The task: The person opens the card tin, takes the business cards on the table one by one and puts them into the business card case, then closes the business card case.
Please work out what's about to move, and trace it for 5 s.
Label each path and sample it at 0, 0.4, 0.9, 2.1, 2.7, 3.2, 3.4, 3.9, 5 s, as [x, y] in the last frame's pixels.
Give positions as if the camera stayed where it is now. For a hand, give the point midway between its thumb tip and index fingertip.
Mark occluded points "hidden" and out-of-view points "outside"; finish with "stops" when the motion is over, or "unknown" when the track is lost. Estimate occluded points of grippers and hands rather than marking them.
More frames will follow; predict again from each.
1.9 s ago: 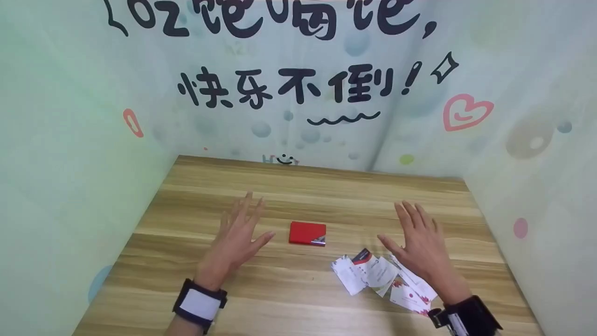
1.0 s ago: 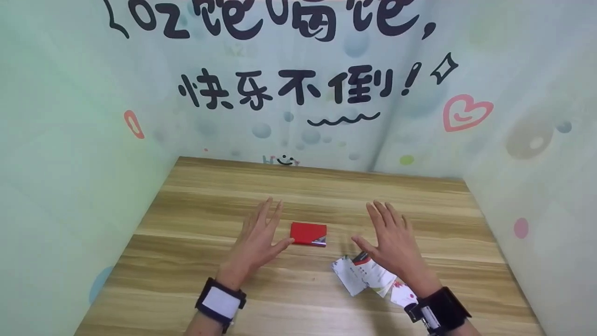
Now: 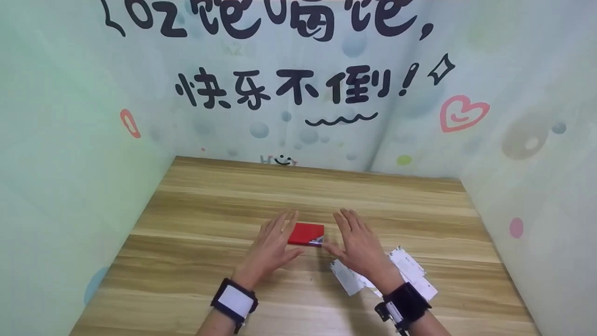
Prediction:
right hand: [329, 221] [319, 226] [317, 230] [316, 235] [317, 237] [317, 239] stops

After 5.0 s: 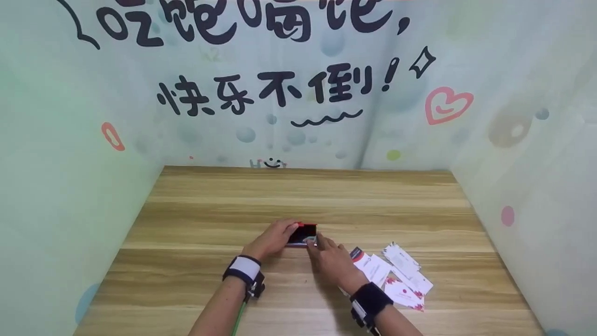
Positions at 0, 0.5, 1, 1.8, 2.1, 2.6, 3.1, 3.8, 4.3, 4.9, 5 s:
white business card with dark floral corners: [335, 284] [335, 284] [335, 284] [335, 284] [335, 284] [335, 284] [335, 284] [335, 284] [339, 272] stops
left hand: [298, 218] [289, 206] [287, 209] [290, 219] stops
right hand: [312, 245] [311, 244] [311, 244] [311, 243] [311, 244] [311, 244] [310, 243] [331, 253] [347, 258] [347, 264] [345, 266]

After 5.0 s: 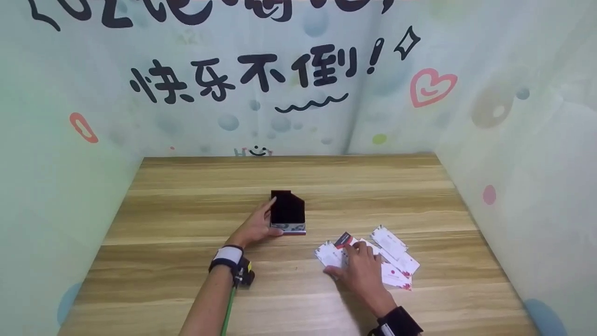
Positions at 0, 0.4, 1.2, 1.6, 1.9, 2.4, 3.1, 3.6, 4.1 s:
white business card with dark floral corners: [330, 257] [332, 254] [329, 252] [322, 241] [318, 235] [310, 226] [299, 217] [290, 213] [286, 214]
right hand: [334, 251] [336, 253] [333, 251] [327, 237] [323, 229] [315, 220] [302, 211] [294, 209] [289, 210]

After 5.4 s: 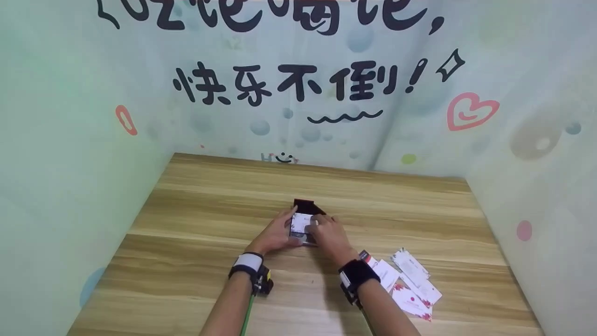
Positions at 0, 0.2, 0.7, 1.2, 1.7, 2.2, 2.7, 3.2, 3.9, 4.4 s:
business card with red and dark stripe: [367, 259] [367, 259] [367, 259] [367, 259] [367, 259] [367, 259] [367, 259] [367, 259] [367, 259] [367, 278]
right hand: [308, 223] [308, 225] [310, 230] [312, 233] [312, 235] [312, 238] [310, 235] [322, 225] [346, 240] [355, 256]

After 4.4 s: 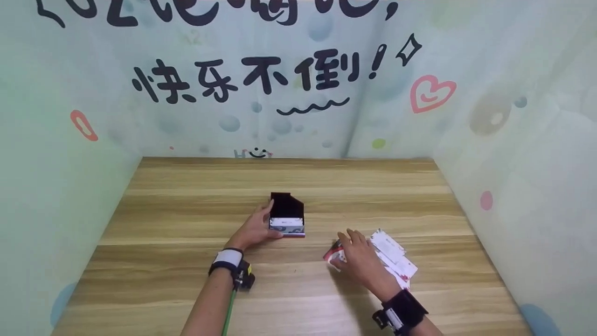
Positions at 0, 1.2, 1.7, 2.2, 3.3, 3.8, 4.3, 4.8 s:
business card with red and dark stripe: [337, 256] [340, 255] [343, 252] [344, 250] [360, 250] [364, 246] [360, 248] [356, 247]
right hand: [333, 241] [337, 245] [335, 246] [344, 242] [357, 250] [358, 245] [363, 244] [363, 241]

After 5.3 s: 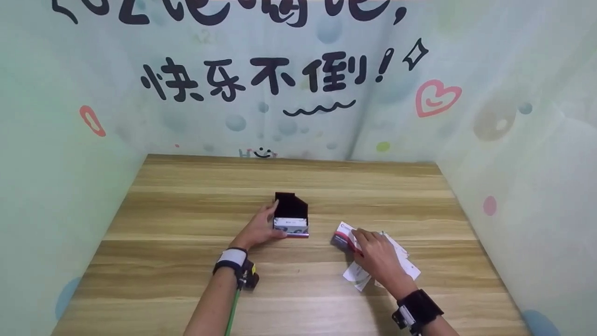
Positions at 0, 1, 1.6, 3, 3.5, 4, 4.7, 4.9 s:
business card with red and dark stripe: [348, 238] [327, 229] [308, 220] [288, 213] [286, 214] [285, 216] [285, 221] [286, 221]
right hand: [354, 234] [331, 223] [314, 215] [296, 208] [292, 209] [292, 213] [290, 220] [291, 221]

